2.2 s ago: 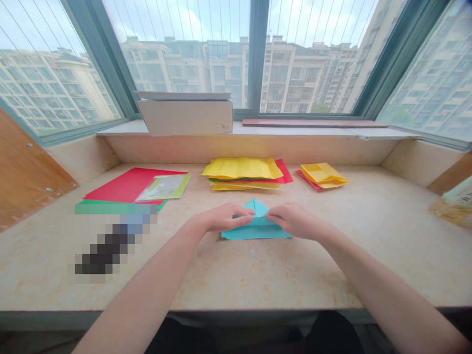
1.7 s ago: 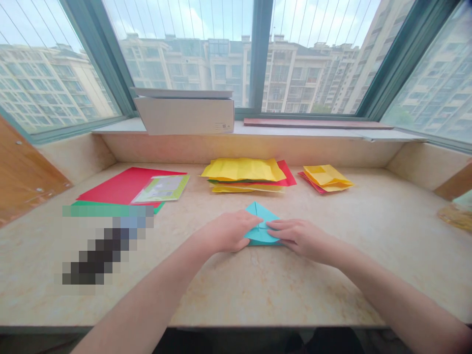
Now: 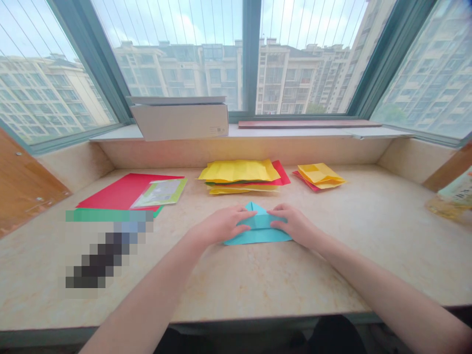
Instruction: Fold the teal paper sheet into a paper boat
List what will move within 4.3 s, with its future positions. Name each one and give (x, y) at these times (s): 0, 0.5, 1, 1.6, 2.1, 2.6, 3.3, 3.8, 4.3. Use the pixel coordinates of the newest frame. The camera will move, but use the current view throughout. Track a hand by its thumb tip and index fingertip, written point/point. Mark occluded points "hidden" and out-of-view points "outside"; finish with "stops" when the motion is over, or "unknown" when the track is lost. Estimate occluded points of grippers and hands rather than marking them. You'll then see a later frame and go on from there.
teal paper sheet: (258, 226) (262, 225) (258, 211) (272, 197) (266, 199) (268, 191) (265, 191) (268, 191) (268, 187)
left hand: (249, 227)/(257, 215) (256, 225)/(254, 207) (256, 213)/(243, 183) (252, 200)/(250, 201) (245, 196)/(242, 204) (244, 192)/(246, 196) (242, 197)/(242, 194) (247, 204)/(249, 207) (247, 197)/(234, 175)
right hand: (271, 222)/(264, 214) (272, 223)/(272, 206) (273, 208)/(270, 198) (300, 184)/(296, 180) (287, 197)/(285, 200) (288, 193)/(288, 195) (297, 195)/(293, 190) (296, 196)/(295, 196) (294, 191)/(297, 179)

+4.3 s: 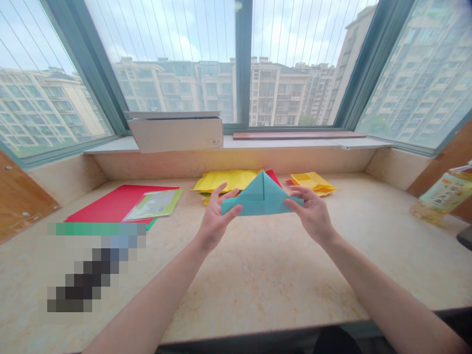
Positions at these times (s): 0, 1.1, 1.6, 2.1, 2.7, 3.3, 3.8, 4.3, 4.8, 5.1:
left hand: (241, 207)/(229, 185) (250, 216)/(247, 215) (257, 226)/(258, 221) (256, 224)/(256, 215) (250, 221)/(255, 218) (242, 215)/(244, 215) (249, 220)/(250, 220) (252, 223)/(252, 220) (241, 204)/(236, 194) (231, 198)/(228, 197)
right hand: (286, 200)/(289, 189) (289, 198)/(288, 196) (291, 196)/(285, 195) (292, 198)/(292, 187) (288, 204)/(291, 186) (289, 202)/(282, 204) (292, 200)/(290, 200) (289, 197)/(285, 189) (290, 195)/(286, 198) (293, 195)/(290, 197)

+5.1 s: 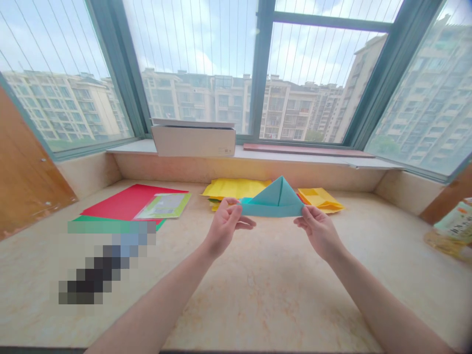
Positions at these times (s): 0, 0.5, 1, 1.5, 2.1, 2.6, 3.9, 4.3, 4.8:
teal paper sheet: (277, 201) (273, 205) (276, 201) (276, 204) (275, 206) (275, 208) (280, 210) (276, 209) (276, 206)
left hand: (243, 206)/(240, 204) (239, 204)/(233, 201) (247, 212)/(245, 202) (248, 216)/(245, 199) (245, 213)/(246, 203) (251, 217)/(249, 206) (256, 229)/(260, 209) (255, 223)/(257, 209) (246, 215)/(251, 204)

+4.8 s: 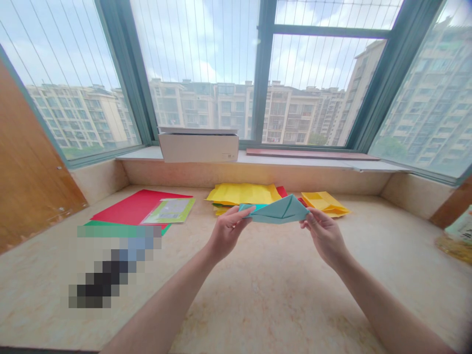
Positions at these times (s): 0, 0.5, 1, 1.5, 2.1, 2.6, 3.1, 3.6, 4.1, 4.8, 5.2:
teal paper sheet: (280, 210) (278, 209) (279, 209) (274, 207) (272, 211) (268, 213) (270, 213) (274, 217) (276, 212) (275, 207) (276, 206)
left hand: (250, 219)/(255, 208) (247, 216)/(245, 212) (250, 215)/(247, 213) (245, 210)/(240, 196) (245, 209)/(245, 205) (243, 209)/(247, 204) (247, 215)/(251, 207) (257, 240)/(264, 220) (254, 227)/(261, 209) (248, 221)/(251, 209) (247, 221)/(253, 209)
right hand: (307, 215)/(304, 211) (304, 217)/(300, 212) (304, 217)/(300, 213) (301, 218)/(296, 215) (296, 222)/(286, 225) (291, 226)/(281, 228) (292, 223)/(282, 223) (299, 216)/(291, 214) (301, 214)/(296, 209) (303, 220)/(300, 202) (303, 221)/(298, 206)

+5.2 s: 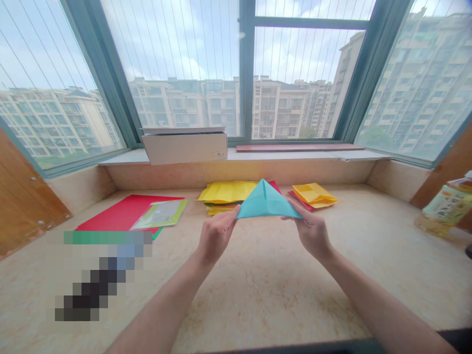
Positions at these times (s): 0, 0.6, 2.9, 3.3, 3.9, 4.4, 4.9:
teal paper sheet: (265, 202) (272, 201) (264, 210) (263, 214) (274, 231) (260, 214) (267, 205)
left hand: (238, 219)/(243, 206) (244, 222)/(246, 214) (253, 223)/(253, 227) (254, 225)/(250, 236) (263, 236)/(258, 250) (243, 221)/(248, 211) (255, 230)/(250, 205)
right hand: (292, 214)/(287, 200) (300, 211)/(299, 202) (274, 223)/(270, 225) (275, 228)/(268, 237) (286, 216)/(278, 228) (291, 208)/(279, 200) (278, 220)/(287, 195)

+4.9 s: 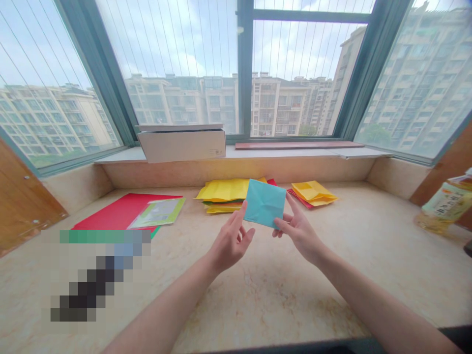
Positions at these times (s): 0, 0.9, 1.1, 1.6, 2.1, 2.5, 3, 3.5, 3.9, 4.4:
teal paper sheet: (265, 204) (261, 205) (260, 207) (258, 210) (259, 214) (264, 220) (273, 233) (273, 235) (267, 226) (260, 241)
left hand: (253, 229)/(248, 203) (248, 215)/(252, 230) (247, 215)/(251, 231) (254, 225)/(255, 245) (257, 230)/(255, 261) (263, 238)/(255, 263) (268, 248)/(253, 270) (269, 251)/(252, 273) (261, 239)/(245, 260) (259, 248)/(253, 253)
right hand: (277, 219)/(285, 193) (285, 213)/(269, 214) (281, 219)/(266, 217) (278, 219)/(267, 222) (278, 219)/(267, 233) (284, 216)/(272, 234) (293, 211)/(290, 235) (292, 208)/(292, 233) (288, 211)/(282, 200) (275, 252)/(263, 247)

